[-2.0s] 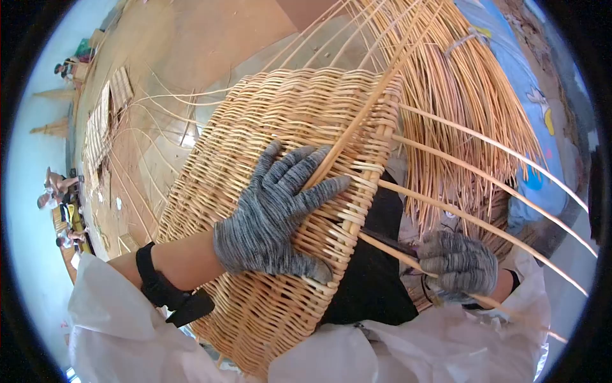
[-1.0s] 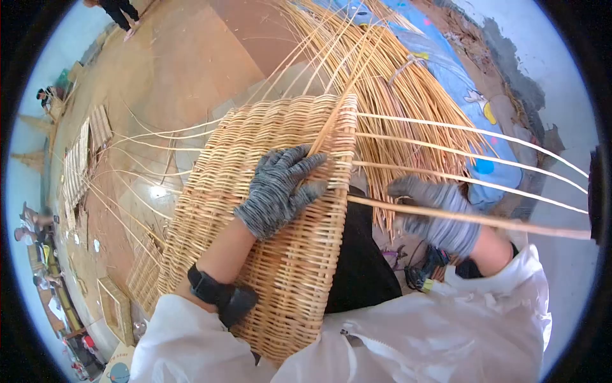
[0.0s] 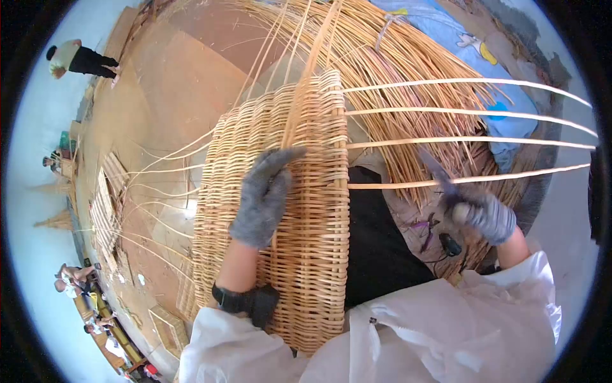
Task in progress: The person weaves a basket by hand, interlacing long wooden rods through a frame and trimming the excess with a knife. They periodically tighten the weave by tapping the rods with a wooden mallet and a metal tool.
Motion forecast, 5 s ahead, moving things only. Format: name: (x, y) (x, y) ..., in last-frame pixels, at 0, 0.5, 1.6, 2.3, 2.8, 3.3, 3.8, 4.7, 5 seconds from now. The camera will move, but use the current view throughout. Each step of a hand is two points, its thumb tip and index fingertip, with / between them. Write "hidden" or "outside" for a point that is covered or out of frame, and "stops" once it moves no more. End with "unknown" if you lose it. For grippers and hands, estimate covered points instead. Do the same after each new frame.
woven wicker basket panel: (274, 211) (285, 203) (288, 201) (276, 181) stops
dark-bladed knife: (438, 176) (391, 256) (400, 234) (394, 215) (389, 206) (390, 211) (379, 213) stops
long willow rod: (471, 179) (459, 189) (458, 170) (425, 160) (421, 154) stops
long willow rod: (299, 96) (323, 127) (321, 126) (310, 127) (310, 121) stops
long willow rod: (303, 98) (326, 129) (324, 128) (313, 128) (314, 121) stops
left hand: (292, 175)/(300, 152) (327, 280)/(317, 201) (344, 263)/(323, 194) (340, 256)/(319, 189) (343, 255)/(320, 189) (342, 253)/(319, 190) (340, 253)/(318, 190) (340, 244)/(319, 190) unknown
right hand: (456, 212)/(441, 200) (415, 281)/(397, 252) (420, 248)/(403, 224) (418, 214)/(391, 197) (414, 211)/(387, 201) (411, 214)/(384, 205) (395, 208)/(382, 205) (396, 219)/(371, 207) (397, 219)/(370, 207)

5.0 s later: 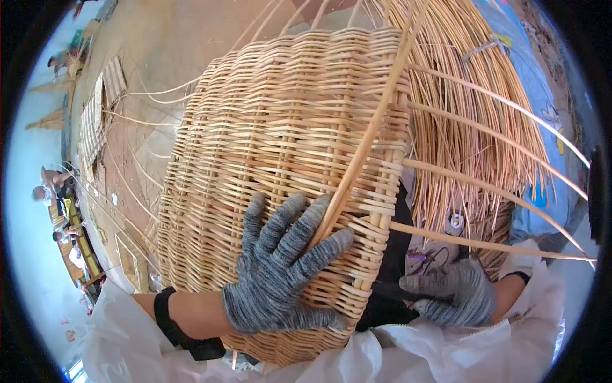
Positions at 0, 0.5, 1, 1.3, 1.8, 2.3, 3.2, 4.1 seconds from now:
woven wicker basket panel: (282, 188) (278, 193) (255, 290) (257, 278) outside outside (263, 280) (258, 279)
metal awl with wooden handle: hidden hidden (410, 293) (419, 284) (438, 318) stops
long willow rod: (492, 245) (496, 243) (530, 314) (543, 333) hidden hidden (540, 322) (539, 313)
long willow rod: (375, 114) (375, 109) (384, 153) (372, 160) hidden hidden (482, 362) (493, 344)
long willow rod: (380, 116) (381, 111) (391, 159) (377, 167) hidden hidden (428, 158) (410, 156)
right hand: (420, 301)/(400, 281) (418, 302)/(403, 274) (423, 318)/(424, 303) (431, 297)/(438, 285) outside outside (461, 350)/(446, 334) (452, 322)/(458, 320)

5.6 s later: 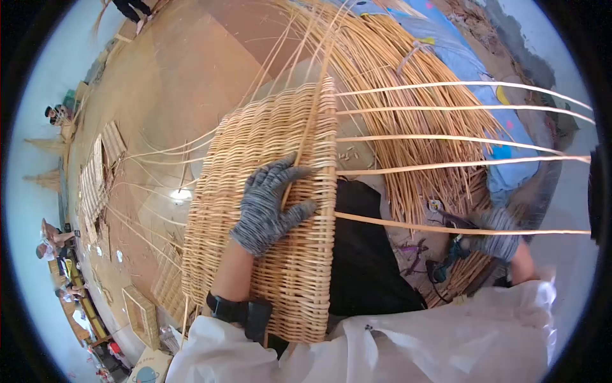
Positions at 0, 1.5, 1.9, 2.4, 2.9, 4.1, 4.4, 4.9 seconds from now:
woven wicker basket panel: (263, 211) (278, 218) (280, 215) (279, 210) (280, 195) stops
dark-bladed knife: (459, 222) (378, 273) (382, 272) (386, 263) (388, 243) (387, 242) (377, 247) (382, 246)
long willow rod: (464, 164) (466, 185) (465, 184) (454, 172) (436, 149) (428, 156) stops
long willow rod: (464, 231) (457, 213) (457, 213) (454, 204) (435, 176) (416, 175) (418, 178) (411, 172)
long willow rod: (315, 105) (321, 153) (321, 147) (312, 150) (308, 145) stops
left hand: (313, 206)/(303, 172) (311, 294)/(311, 215) (314, 293)/(313, 214) (322, 285)/(321, 207) (330, 273)/(323, 197) (333, 270)/(324, 196) (331, 272)/(322, 198) (335, 268)/(325, 196)
right hand: (466, 246)/(466, 223) (399, 294)/(388, 268) (400, 295)/(388, 266) (412, 283)/(396, 257) (415, 253)/(395, 234) (411, 249)/(388, 234) (396, 250)/(386, 241) (399, 250)/(381, 240)

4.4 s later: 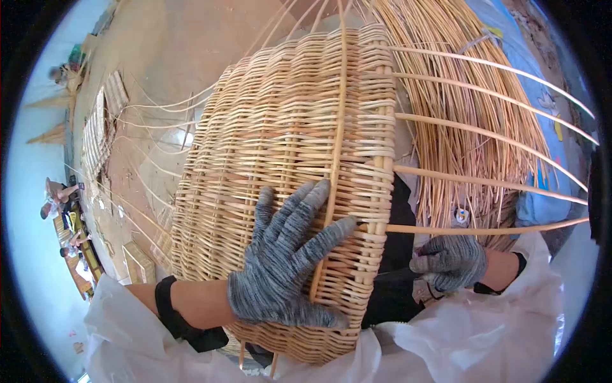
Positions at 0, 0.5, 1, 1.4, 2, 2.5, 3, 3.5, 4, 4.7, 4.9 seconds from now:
woven wicker basket panel: (287, 187) (285, 189) (284, 197) (275, 201) (253, 273) (253, 269) (266, 235) (257, 322) (265, 278) (270, 273) (269, 271)
dark-bladed knife: (402, 275) (409, 282) (420, 280) (407, 288) hidden hidden hidden hidden hidden hidden hidden
metal awl with wooden handle: hidden hidden hidden hidden (418, 283) (439, 311) (439, 311) (439, 311) (439, 311) (427, 307) (426, 303)
long willow rod: (492, 183) (488, 180) (489, 178) (494, 185) (542, 320) (553, 329) (543, 278) (538, 348) (536, 299) (528, 299) (529, 293)
long willow rod: (490, 231) (485, 220) (490, 221) (492, 227) (558, 284) hidden (572, 271) hidden (558, 289) (548, 276) (548, 270)
long willow rod: (340, 129) (343, 125) (341, 129) (333, 126) (321, 197) (284, 189) (217, 114) outside (503, 349) (494, 363) (495, 359)
left hand: (342, 320)/(350, 220) (348, 316)/(355, 217) (346, 313)/(354, 215) (340, 313)/(346, 215) (336, 289)/(327, 244) (271, 262)/(260, 206) (241, 205)/(243, 171) (320, 347)/(343, 330) (340, 315)/(355, 244) (350, 299)/(371, 247) (351, 295)/(369, 243)
right hand: (423, 285)/(414, 271) (428, 292)/(411, 275) (430, 298)/(413, 282) (416, 308)/(408, 276) (426, 300)/(433, 286) (435, 321)/(477, 268) (472, 268)/(480, 242) outside/(454, 381) (495, 351)/(493, 335) (438, 349)/(451, 352) (435, 343)/(448, 346)

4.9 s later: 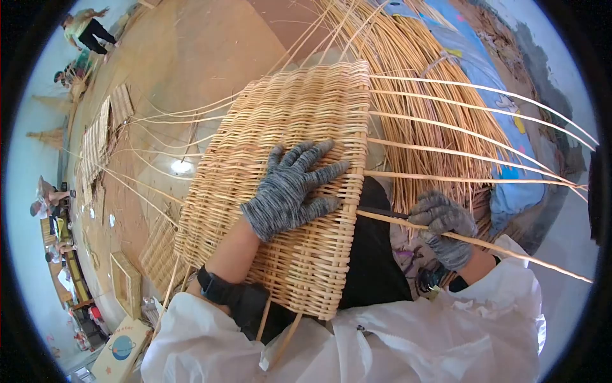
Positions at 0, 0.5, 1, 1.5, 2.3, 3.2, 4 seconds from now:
woven wicker basket panel: (279, 187) (268, 194) (277, 187) (269, 185) (280, 152) hidden (290, 162)
dark-bladed knife: hidden hidden hidden (456, 259) hidden (385, 257) (385, 260)
metal awl with wooden handle: (397, 215) (405, 222) (396, 234) hidden hidden hidden hidden
long willow rod: (473, 180) (489, 193) (494, 201) (499, 185) (515, 161) hidden (462, 165)
long willow rod: (478, 157) (497, 173) (500, 178) (509, 165) (519, 133) hidden (469, 134)
long willow rod: (475, 241) (500, 244) (491, 253) (492, 249) (520, 206) hidden (452, 205)
left hand: (337, 205)/(345, 164) (332, 209)/(342, 168) (336, 219)/(344, 170) (324, 210)/(330, 163) (395, 203)/(397, 130) unknown
right hand: (413, 239)/(424, 235) (398, 243)/(404, 227) (400, 262)/(401, 251) (455, 274)/(454, 267) (434, 131)/(428, 131) (401, 284)/(390, 251) (398, 288)/(390, 256)

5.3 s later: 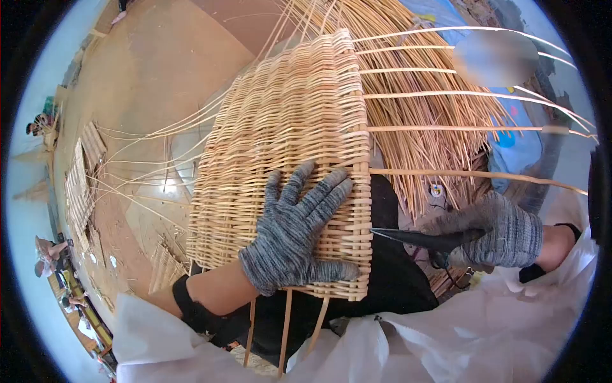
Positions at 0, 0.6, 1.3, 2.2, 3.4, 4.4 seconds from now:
woven wicker basket panel: (287, 168) (293, 144) (287, 145) (289, 148) (277, 156) (272, 155)
dark-bladed knife: (426, 240) (409, 221) (401, 220) (404, 233) (408, 229) (402, 229)
long willow rod: (483, 128) (448, 105) (422, 110) (422, 110) (426, 101) (429, 97)
long willow rod: (480, 94) (417, 77) (408, 78) (410, 79) (412, 70) (415, 68)
long willow rod: (480, 174) (454, 154) (440, 151) (438, 151) (446, 140) (448, 136)
left hand: (352, 273)/(347, 184) (353, 262)/(344, 179) (341, 248)/(341, 177) (348, 254)/(342, 180) (348, 263)/(341, 174) (343, 261)/(335, 175)
right hand: (451, 258)/(430, 236) (449, 231)/(419, 211) (422, 217)/(406, 210) (430, 237)/(408, 227) (431, 243)/(404, 227) (417, 242)/(391, 222)

